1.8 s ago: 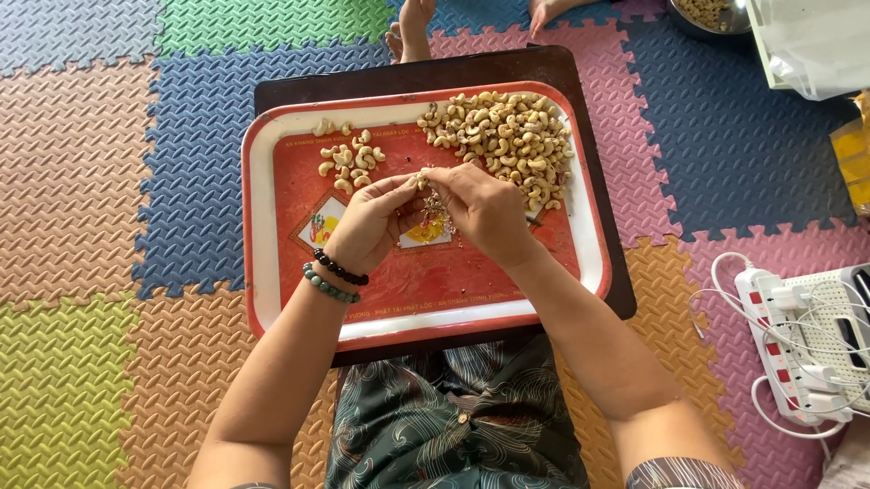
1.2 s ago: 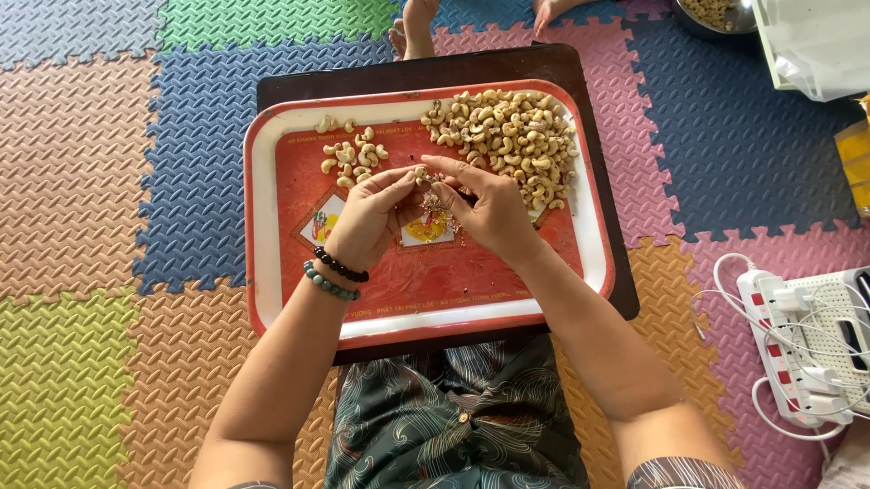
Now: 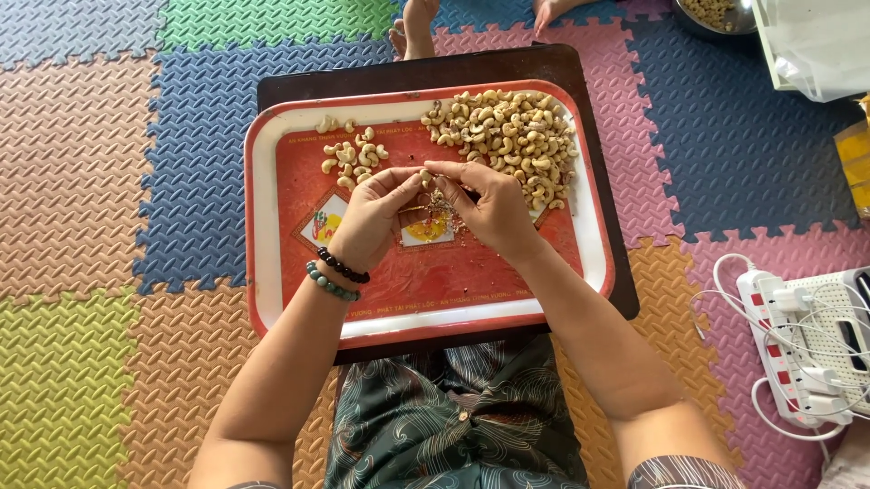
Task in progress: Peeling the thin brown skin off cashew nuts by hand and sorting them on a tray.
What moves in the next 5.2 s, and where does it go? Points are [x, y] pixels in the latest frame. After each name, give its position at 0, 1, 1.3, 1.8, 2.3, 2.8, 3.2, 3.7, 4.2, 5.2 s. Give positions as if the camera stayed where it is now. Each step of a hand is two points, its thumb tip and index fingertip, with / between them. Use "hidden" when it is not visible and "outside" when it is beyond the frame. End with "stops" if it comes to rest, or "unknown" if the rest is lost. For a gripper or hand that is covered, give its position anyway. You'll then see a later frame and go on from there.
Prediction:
small black peeling knife: [470, 193] [478, 187] [511, 167] [542, 194] [466, 176] [462, 187] [472, 179] [470, 180] [474, 180] [470, 193]
cashew nut: [426, 178] [420, 169] [397, 154] hidden hidden hidden hidden hidden hidden hidden
cashew nut: hidden hidden hidden hidden [440, 176] [437, 181] [418, 170] [430, 183] [432, 182] [424, 172]
left hand: [415, 177]/[423, 167] [406, 169]/[419, 168] [387, 157]/[397, 161] [388, 163]/[387, 144] [429, 192]/[429, 173] [430, 186]/[433, 180] [404, 172]/[412, 164] [422, 181]/[428, 178] [430, 184]/[426, 183] [419, 175]/[415, 166]
right hand: [436, 181]/[425, 166] [446, 171]/[435, 148] [483, 149]/[479, 124] [478, 172]/[477, 131] [444, 186]/[443, 134] [437, 190]/[432, 146] [438, 190]/[440, 132] [437, 194]/[442, 130] [436, 192]/[445, 135] [437, 184]/[428, 162]

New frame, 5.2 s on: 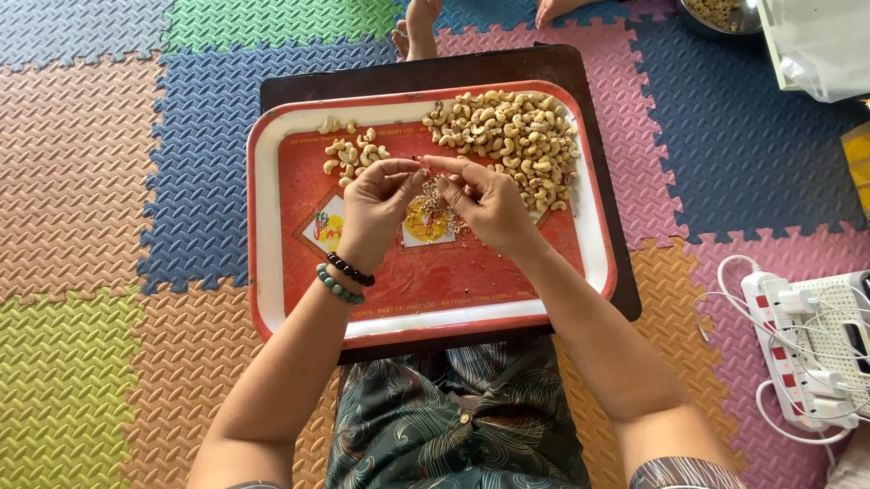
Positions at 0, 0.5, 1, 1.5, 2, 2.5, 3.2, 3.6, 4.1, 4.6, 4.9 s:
cashew nut: [424, 171] [421, 172] [422, 172] [421, 174] [423, 174] [424, 177] [426, 176] [426, 177] [428, 178] [428, 178] [439, 181]
left hand: [420, 175]/[416, 165] [422, 176]/[416, 166] [423, 177]/[417, 169] [422, 177]/[412, 165] [425, 179]/[416, 171] [429, 180]/[420, 172] [426, 180]/[419, 166] [427, 181]/[417, 170] [429, 183]/[419, 177] [427, 183]/[421, 180] [436, 189]/[434, 185]
right hand: [438, 183]/[428, 161] [438, 187]/[425, 169] [437, 188]/[424, 171] [436, 188]/[421, 172] [435, 188]/[422, 172] [437, 184]/[424, 174] [436, 186]/[426, 165] [435, 190]/[422, 170] [432, 187]/[425, 175] [433, 185]/[429, 180] [439, 178]/[435, 172]

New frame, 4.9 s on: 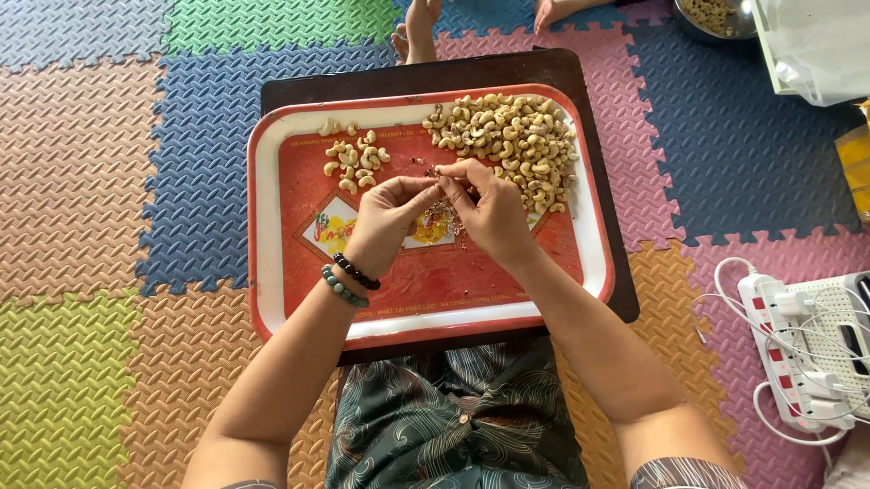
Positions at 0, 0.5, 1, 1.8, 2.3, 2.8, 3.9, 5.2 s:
cashew nut: [439, 181] [427, 174] [426, 177] [424, 173] [423, 174] [425, 172] [374, 152] hidden
left hand: [437, 189]/[434, 185] [427, 179]/[422, 163] [418, 182]/[419, 173] [416, 177]/[423, 172] [424, 179]/[423, 167] [421, 177]/[425, 166] [375, 158]/[370, 143] [412, 183]/[402, 158]

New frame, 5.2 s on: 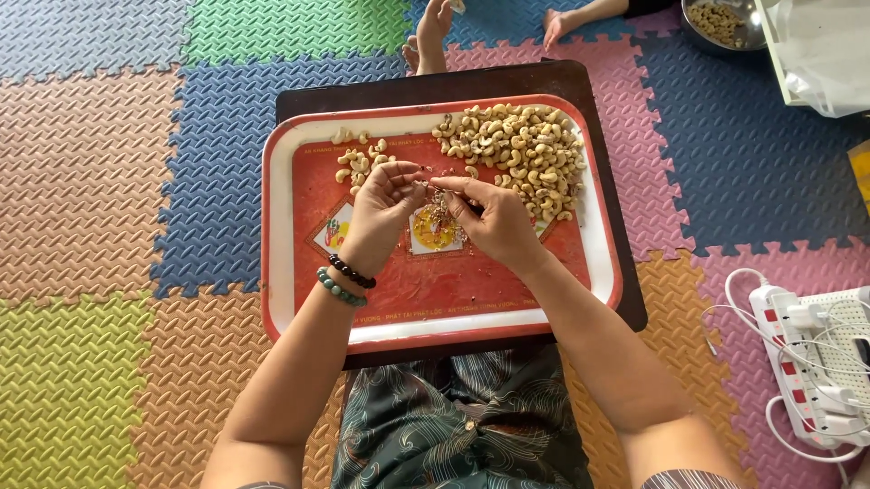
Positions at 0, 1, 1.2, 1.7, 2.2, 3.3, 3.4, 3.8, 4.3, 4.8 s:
left hand: [421, 189]/[411, 164] [429, 192]/[426, 168] stops

